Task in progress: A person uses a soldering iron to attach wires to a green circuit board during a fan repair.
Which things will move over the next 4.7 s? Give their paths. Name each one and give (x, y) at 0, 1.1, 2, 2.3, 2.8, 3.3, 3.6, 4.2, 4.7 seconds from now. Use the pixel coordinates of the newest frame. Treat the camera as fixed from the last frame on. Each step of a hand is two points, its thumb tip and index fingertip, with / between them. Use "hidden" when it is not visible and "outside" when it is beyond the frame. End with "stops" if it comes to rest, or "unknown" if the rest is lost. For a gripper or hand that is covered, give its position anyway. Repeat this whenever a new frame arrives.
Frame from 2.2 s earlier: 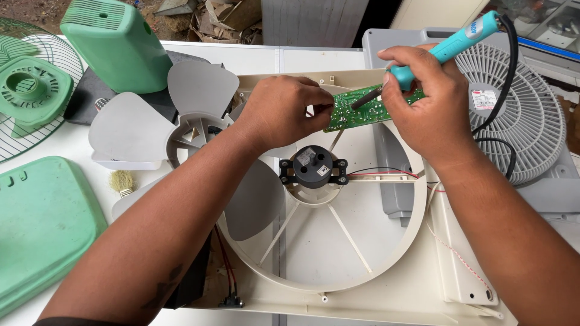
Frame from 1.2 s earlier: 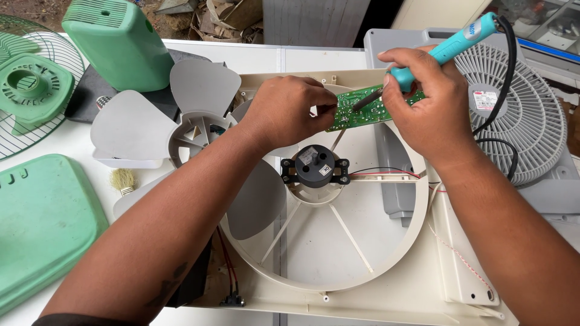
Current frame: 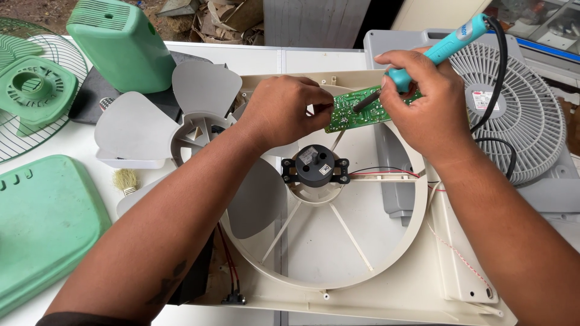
turquoise soldering iron: (427, 60) (431, 57) (425, 61) (427, 60) (431, 58) (435, 57) (429, 61) (414, 68) (407, 70)
right hand: (389, 80)/(379, 62) (391, 76)/(384, 59) (389, 82)/(378, 65) (390, 82)/(379, 66) (395, 78)/(385, 61) (396, 78)/(388, 59) (391, 82)/(382, 64) (376, 87)/(369, 70) (371, 93)/(362, 75)

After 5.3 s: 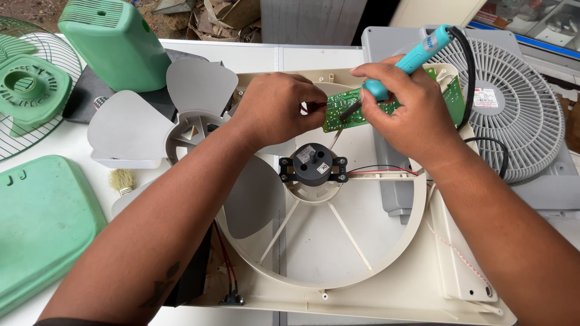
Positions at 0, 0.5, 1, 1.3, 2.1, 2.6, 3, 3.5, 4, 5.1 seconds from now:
turquoise soldering iron: (401, 69) (424, 58) (423, 59) (416, 61) (410, 64) (424, 57) (424, 59) (423, 59) (420, 59) (410, 65)
right hand: (366, 92)/(357, 74) (383, 80)/(376, 60) (383, 81)/(373, 62) (378, 85)/(369, 65) (374, 86)/(365, 69) (385, 80)/(377, 61) (384, 81)/(377, 62) (384, 82)/(374, 64) (383, 81)/(373, 64) (371, 86)/(363, 69)

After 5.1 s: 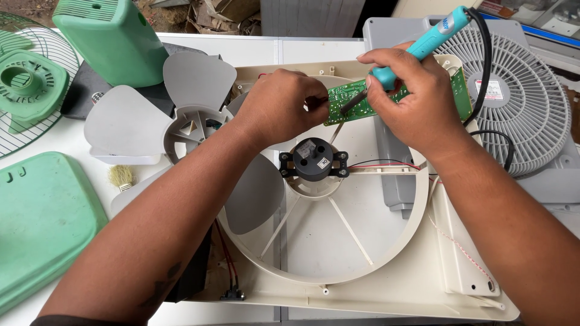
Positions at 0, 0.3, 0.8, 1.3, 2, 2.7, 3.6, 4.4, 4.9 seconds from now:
turquoise soldering iron: (412, 56) (404, 61) (403, 61) (426, 51) (413, 57) (406, 58) (413, 56) (428, 49) (460, 44)
left hand: (318, 104)/(312, 113) (320, 103)/(312, 113) (320, 105)/(311, 113) (319, 107)/(310, 115) (320, 106)/(310, 117) (322, 106)/(311, 120) (322, 106)/(310, 117) (323, 102)/(318, 113) (322, 72)/(324, 71)
right hand: (372, 78)/(363, 61) (366, 85)/(357, 68) (365, 84)/(356, 69) (386, 71)/(377, 52) (372, 79)/(364, 60) (367, 82)/(358, 63) (375, 77)/(366, 58) (385, 71)/(377, 50) (414, 50)/(400, 25)

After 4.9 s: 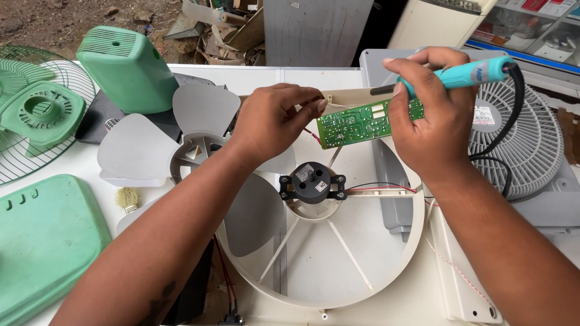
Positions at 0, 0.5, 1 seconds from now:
turquoise soldering iron: (444, 79) (385, 91) (391, 85)
left hand: (320, 102)/(322, 101) (328, 108)/(329, 116) (331, 113)/(336, 118)
right hand: (403, 83)/(389, 62) (344, 114)/(348, 96) (363, 104)/(363, 108)

